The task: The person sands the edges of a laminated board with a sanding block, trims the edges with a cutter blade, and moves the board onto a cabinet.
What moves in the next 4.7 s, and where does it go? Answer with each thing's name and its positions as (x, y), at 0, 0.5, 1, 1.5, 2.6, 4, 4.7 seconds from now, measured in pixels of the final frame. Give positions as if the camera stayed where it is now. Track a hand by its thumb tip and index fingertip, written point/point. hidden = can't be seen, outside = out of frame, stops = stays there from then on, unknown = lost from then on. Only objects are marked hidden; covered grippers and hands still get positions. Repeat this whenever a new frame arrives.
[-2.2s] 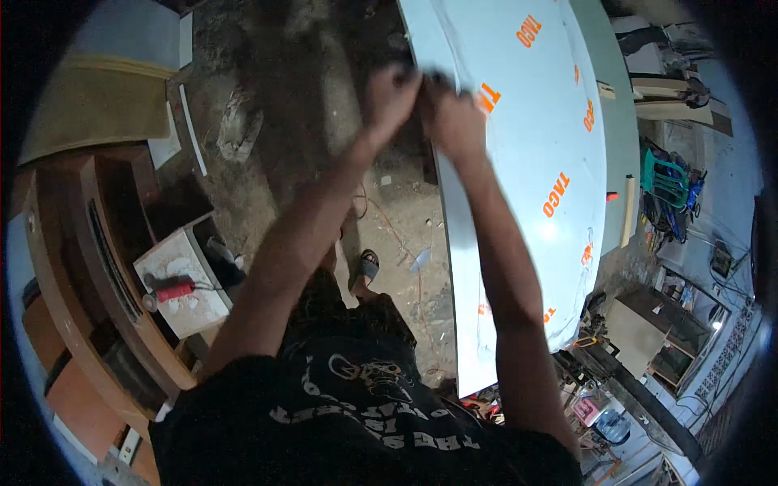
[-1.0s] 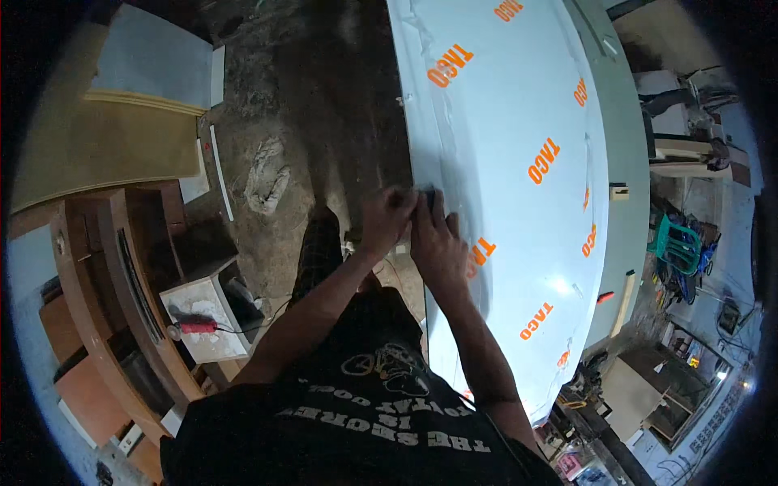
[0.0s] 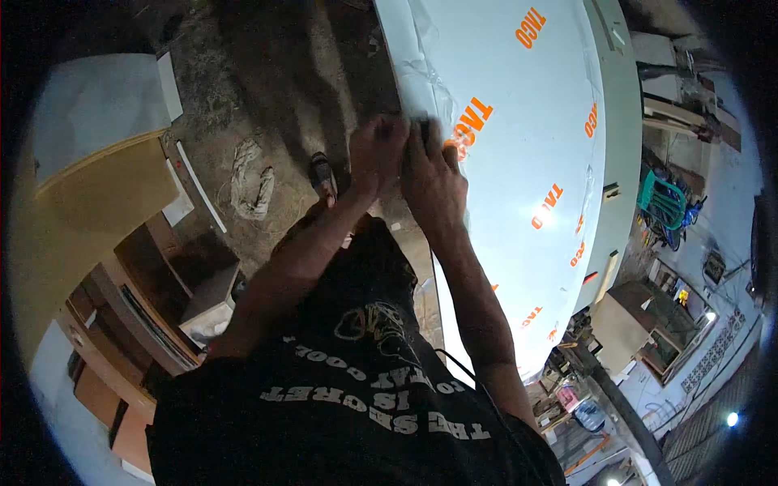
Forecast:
flat metal cutter blade: (422, 129) (410, 70) (407, 39) (401, 24) outside outside (338, 205)
left hand: (405, 123)/(402, 131) (393, 67)/(392, 75) (390, 30)/(390, 42) (385, 19)/(381, 32) outside outside (350, 2)/outside
right hand: (416, 168)/(418, 132) (404, 109)/(407, 74) (395, 71)/(402, 32) (390, 51)/(395, 17) (383, 17)/outside outside (344, 207)/(372, 211)

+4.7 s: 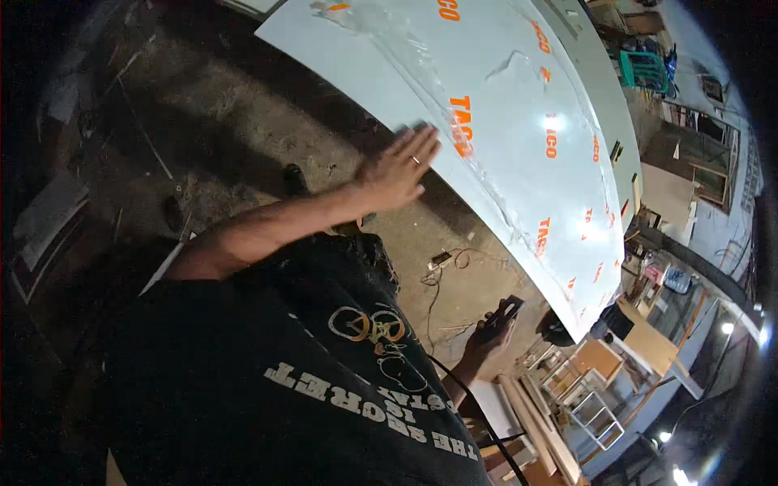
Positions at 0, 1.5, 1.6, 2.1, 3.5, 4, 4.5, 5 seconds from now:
flat metal cutter blade: (503, 316) (527, 278) (524, 250) (393, 104) (289, 59) (292, 56) (335, 74) (278, 60)
left hand: (424, 188)/(436, 141) (360, 147)/(389, 114) (286, 102)/(303, 57) (212, 105)/(202, 85) (226, 96)/(228, 90) (231, 75)/(237, 65) (268, 54)/(267, 49) (251, 41)/(245, 56)
right hand: (513, 320)/(515, 305) (530, 289)/(535, 267) (523, 263)/(537, 241) (406, 132)/(393, 101) (305, 83)/(287, 58) (303, 92)/(286, 59) (338, 105)/(331, 70) (271, 104)/(275, 62)

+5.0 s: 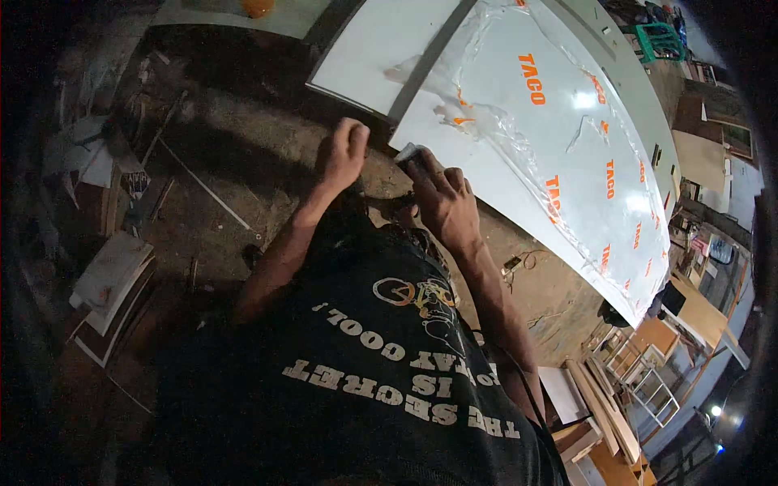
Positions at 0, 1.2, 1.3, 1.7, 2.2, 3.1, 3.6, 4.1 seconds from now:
flat metal cutter blade: (411, 160) (425, 163) (419, 160) (451, 170) (444, 163) (429, 149) (506, 185) (502, 190)
left hand: (367, 131)/(361, 144) (357, 138)/(358, 139) (361, 136)/(362, 139) (405, 147)/(386, 139) (411, 157)/(402, 166) (388, 166)/(388, 175) (409, 157)/(408, 170) (395, 136)/(388, 136)
right hand: (413, 202)/(411, 165) (441, 194)/(427, 166) (443, 188)/(425, 164) (468, 197)/(456, 174) (463, 192)/(448, 169) (445, 183)/(430, 157) (506, 207)/(509, 186) (499, 210)/(503, 191)

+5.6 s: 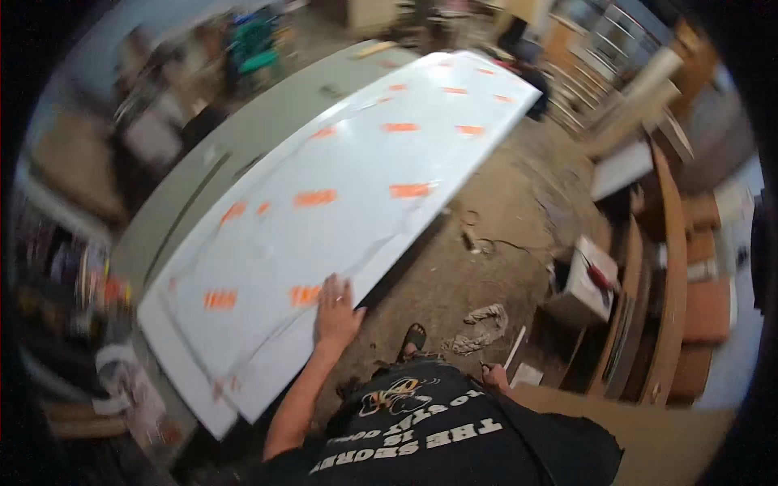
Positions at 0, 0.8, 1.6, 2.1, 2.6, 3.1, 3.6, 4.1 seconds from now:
flat metal cutter blade: (486, 369) (507, 326) (561, 259) (581, 229) hidden hidden hidden (553, 111)
left hand: (364, 311)/(346, 279) (460, 210)/(458, 177) (517, 133)/(519, 115) (534, 112)/(526, 98) (531, 93)/(517, 83) (499, 75)/(486, 65) (492, 76)/(480, 66) (491, 70)/(482, 63)
right hand: (485, 366)/(486, 365) (510, 322)/(505, 325) (545, 275)/(541, 282) (580, 226)/(577, 234) (586, 183)/(587, 192) (578, 159)/(578, 167) (562, 132)/(564, 137) (550, 108)/(552, 114)

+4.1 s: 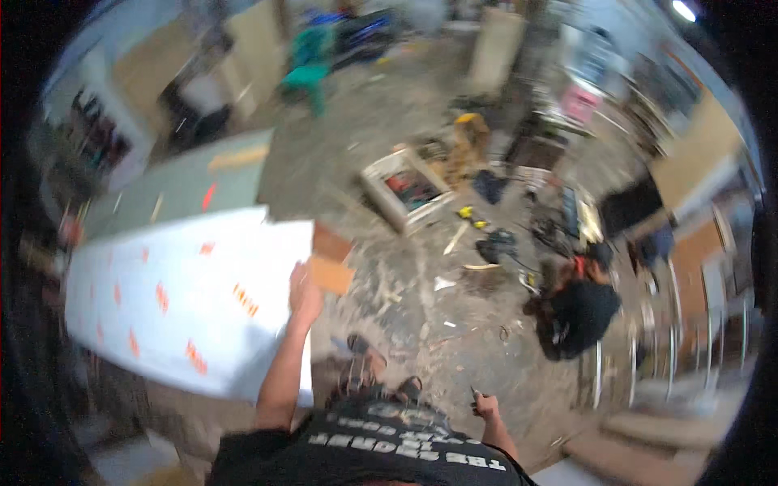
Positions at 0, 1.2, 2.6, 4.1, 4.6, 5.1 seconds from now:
flat metal cutter blade: (477, 397) (319, 236) stops
left hand: (320, 284)/(314, 262) (298, 252)/(289, 243) (315, 252)/(308, 244) stops
right hand: (474, 391)/(474, 398) (326, 244)/(317, 225) (323, 244)/(317, 233) stops

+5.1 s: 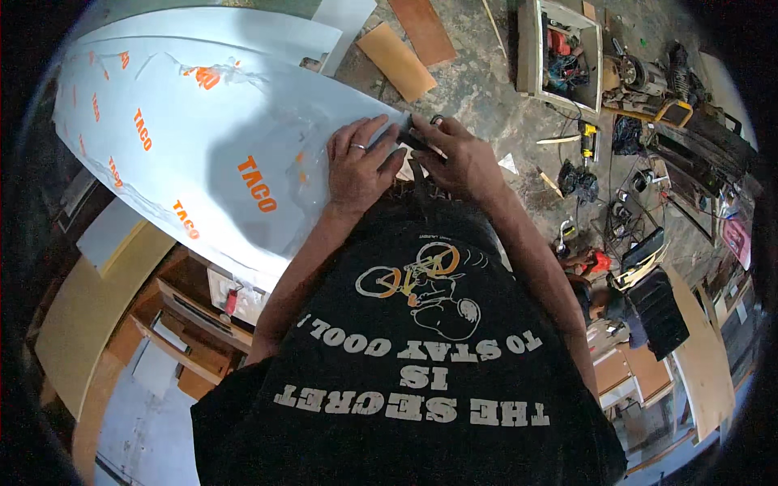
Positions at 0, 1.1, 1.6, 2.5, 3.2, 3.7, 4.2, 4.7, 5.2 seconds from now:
flat metal cutter blade: (413, 139) (414, 139) (413, 137) (403, 129) (400, 126) (475, 84) (525, 149) (514, 132) (503, 106)
left hand: (399, 154)/(394, 131) (398, 153)/(394, 132) (398, 152)/(393, 128) (393, 156)/(385, 123) (394, 153)/(384, 121) (376, 134)/(330, 97) (413, 150)/(408, 124) (402, 133)/(401, 118) (411, 129)/(403, 124)
right hand: (421, 159)/(418, 120) (422, 159)/(418, 122) (419, 154)/(413, 119) (404, 152)/(398, 108) (407, 146)/(400, 108) (467, 98)/(480, 73) (517, 151)/(526, 138) (507, 137)/(513, 121) (497, 112)/(498, 95)

